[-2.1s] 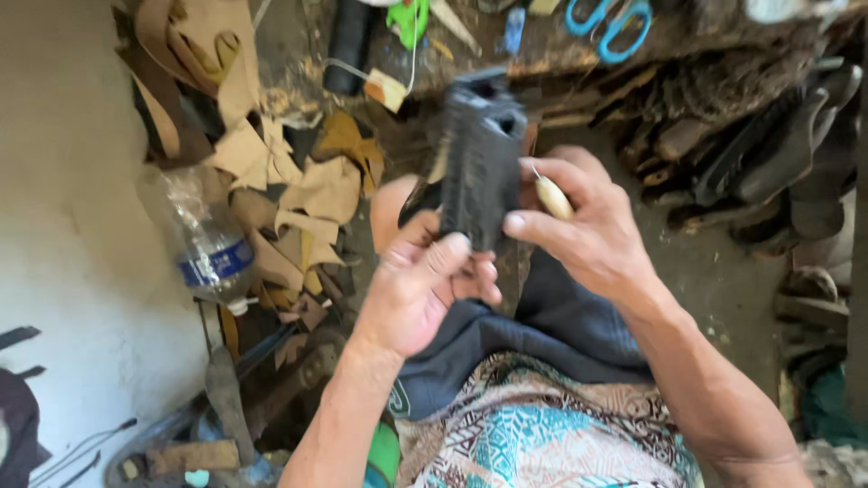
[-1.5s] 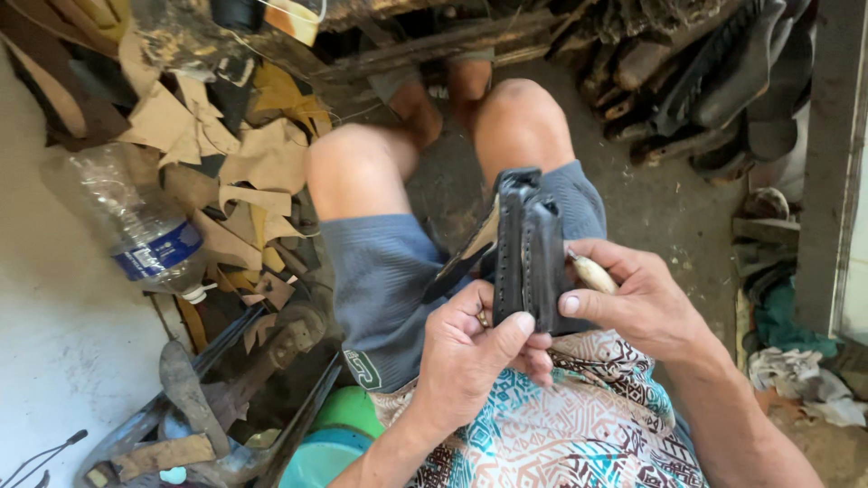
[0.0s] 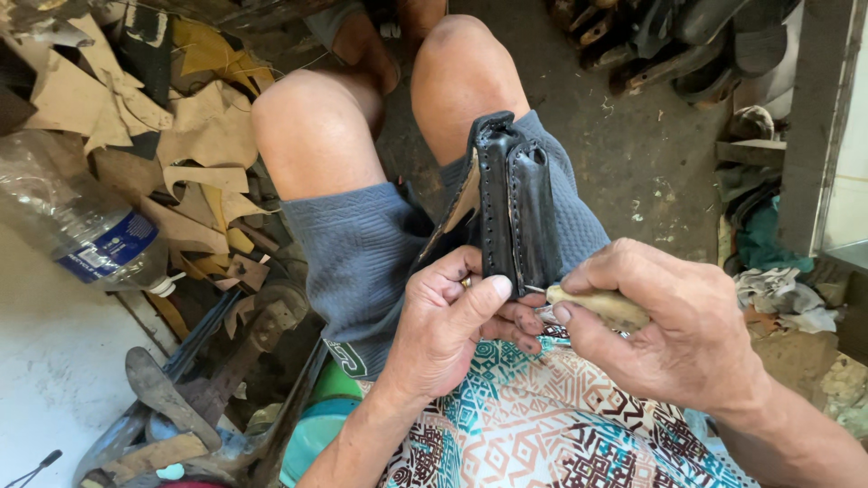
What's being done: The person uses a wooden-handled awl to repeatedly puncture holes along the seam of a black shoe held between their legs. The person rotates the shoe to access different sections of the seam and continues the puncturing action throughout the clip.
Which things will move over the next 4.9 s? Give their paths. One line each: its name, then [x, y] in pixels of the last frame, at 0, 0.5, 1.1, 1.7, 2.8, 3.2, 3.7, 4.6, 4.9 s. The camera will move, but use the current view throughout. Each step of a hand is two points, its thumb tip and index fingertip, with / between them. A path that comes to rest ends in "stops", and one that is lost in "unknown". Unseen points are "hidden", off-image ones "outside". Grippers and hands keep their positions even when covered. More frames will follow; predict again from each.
black leather shoe piece: [513, 210] [515, 210] [516, 210] [521, 210] [537, 214] [531, 211] [470, 195] [430, 201] [425, 199]
wooden-handled awl: [594, 305] [600, 304] [600, 303] [594, 306] [605, 281] [603, 289] [551, 258] [518, 252] [505, 255]
left hand: [504, 285]/[501, 286] [511, 287]/[503, 288] [511, 289]/[503, 291] [522, 295]/[513, 290] [535, 281]/[523, 280] [532, 285]/[527, 279] [493, 278]/[479, 272] [450, 266]/[448, 272] [454, 263]/[446, 274]
right hand: [566, 306]/[575, 286] [574, 307]/[582, 292] [572, 302]/[579, 292] [563, 312]/[550, 291] [566, 285]/[583, 272] [567, 298]/[580, 282] [520, 274]/[532, 259] [502, 267]/[490, 250] [482, 271]/[482, 260]

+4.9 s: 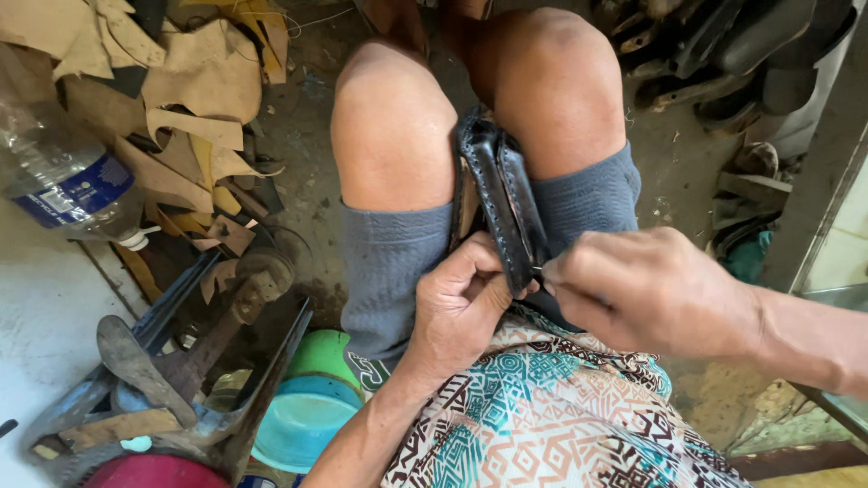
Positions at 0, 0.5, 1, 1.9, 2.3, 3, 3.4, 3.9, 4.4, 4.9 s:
left hand: [526, 277]/[514, 286] [516, 266]/[502, 285] [518, 276]/[508, 286] [521, 295]/[528, 292] [519, 288]/[525, 289] [519, 283]/[532, 281] [520, 282]/[531, 280] [518, 282]/[526, 286] [517, 284]/[532, 279] [515, 280]/[531, 278]
right hand: [557, 290]/[558, 277] [555, 288]/[556, 278] [547, 284]/[567, 274] [554, 299]/[578, 292] [547, 292]/[569, 280] [548, 287]/[571, 275] [545, 286]/[570, 278] [547, 290]/[565, 291] stops

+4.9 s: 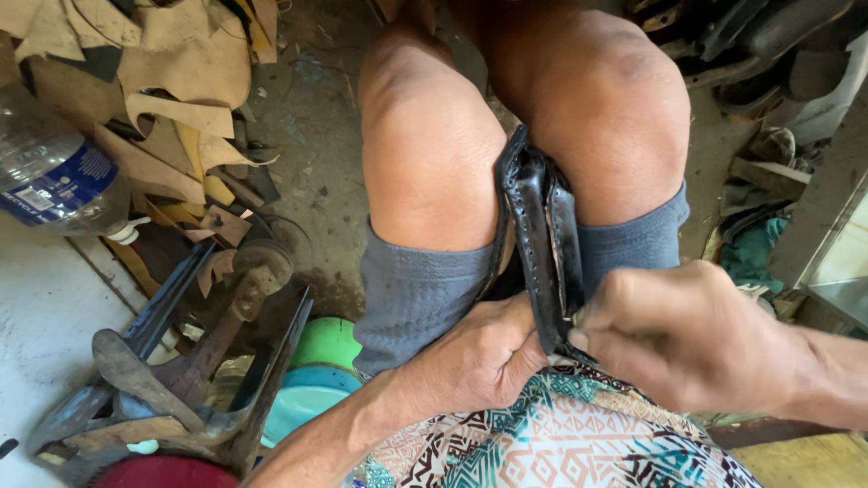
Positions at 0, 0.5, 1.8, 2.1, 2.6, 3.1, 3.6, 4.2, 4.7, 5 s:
black leather shoe piece: [541, 241] [543, 248] [534, 256] [540, 261] [545, 261] [543, 254] stops
wooden-handled awl: [621, 324] [626, 320] [698, 393] [669, 356] [644, 362] [645, 352] [632, 335] [643, 335] [647, 323] [638, 323]
left hand: [552, 333]/[566, 324] [554, 340]/[559, 327] [547, 334]/[535, 329] [547, 353]/[544, 353] [551, 356]/[553, 354] [549, 347]/[542, 355] [544, 347]/[537, 343] [554, 352]/[554, 335] [552, 342]/[563, 313] [549, 346]/[558, 313]
right hand: [586, 338]/[599, 338] [591, 345]/[604, 322] [686, 425]/[685, 352] [661, 383]/[638, 338] [636, 385]/[613, 344] [623, 374]/[617, 337] [594, 359]/[607, 332] [604, 364]/[615, 349] [609, 352]/[624, 338] [600, 349]/[616, 338]

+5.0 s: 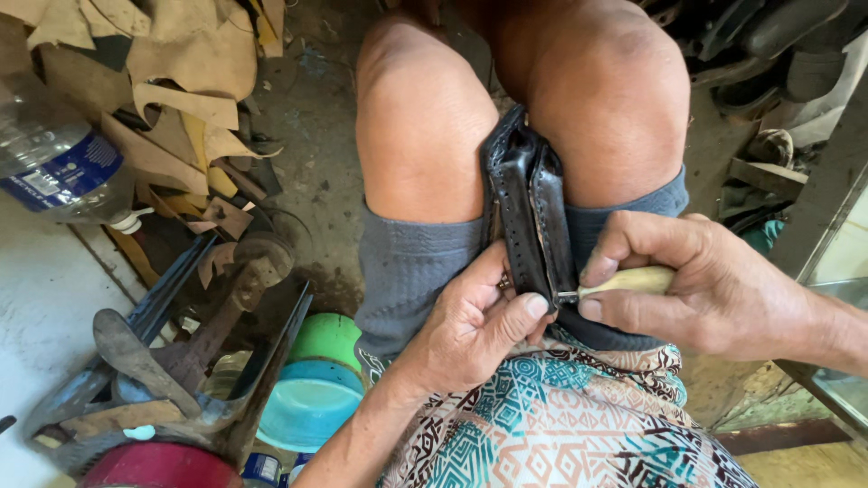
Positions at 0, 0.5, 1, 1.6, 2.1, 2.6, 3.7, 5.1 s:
wooden-handled awl: [625, 282] [619, 293] [621, 272] [608, 294] [619, 291] [617, 304] [637, 303] [612, 285]
left hand: [538, 302]/[548, 275] [536, 290]/[545, 273] [536, 281]/[539, 276] [534, 287]/[540, 278] [537, 294]/[537, 289] [540, 312]/[544, 277] [522, 298]/[534, 290] [526, 290]/[522, 290]
right hand: [588, 309]/[604, 297] [581, 310]/[588, 303] [571, 291]/[594, 282] [575, 312]/[576, 300] [570, 308]/[585, 299] [593, 335]/[606, 298] [626, 329]/[612, 298] [571, 311]/[620, 330]

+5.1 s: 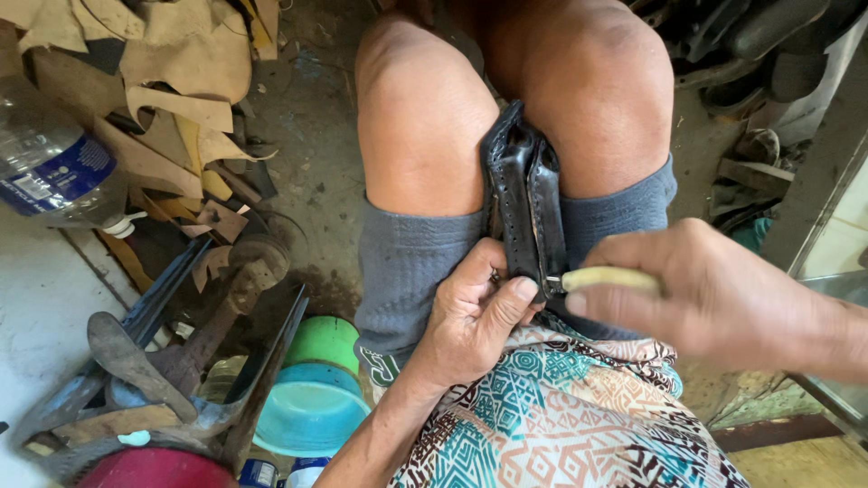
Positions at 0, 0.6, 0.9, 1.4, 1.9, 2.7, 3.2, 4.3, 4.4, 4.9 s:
wooden-handled awl: [609, 279] [604, 277] [601, 269] [595, 289] [607, 291] [617, 309] [625, 293] [626, 295] [626, 295] [605, 288]
right hand: [570, 305]/[618, 323] [563, 298]/[620, 316] [562, 287]/[630, 314] [568, 314]/[602, 305] [575, 318]/[612, 319] [612, 339]/[601, 300] [607, 318]/[594, 295] [610, 320]/[591, 295] [608, 319]/[591, 296] [581, 309]/[591, 268]

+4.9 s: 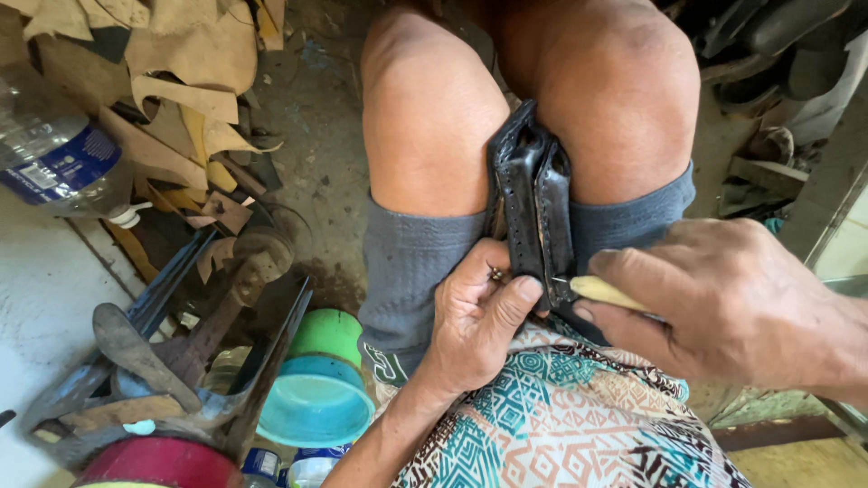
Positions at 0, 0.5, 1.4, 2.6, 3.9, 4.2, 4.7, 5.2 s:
wooden-handled awl: [614, 296] [614, 283] [611, 270] [708, 290] [651, 297] [649, 295] [643, 293] [614, 283]
left hand: [532, 285]/[526, 280] [528, 282]/[524, 284] [532, 284]/[526, 284] [552, 295]/[522, 295] [541, 291]/[531, 284] [541, 291]/[533, 282] [541, 290]/[533, 283] [533, 281]/[529, 273]
right hand: [589, 317]/[600, 275] [577, 310]/[608, 308] [568, 287]/[646, 320] [682, 315]/[652, 302] [629, 318]/[607, 295] [629, 319]/[604, 293] [622, 313]/[605, 291] [586, 301]/[634, 285]

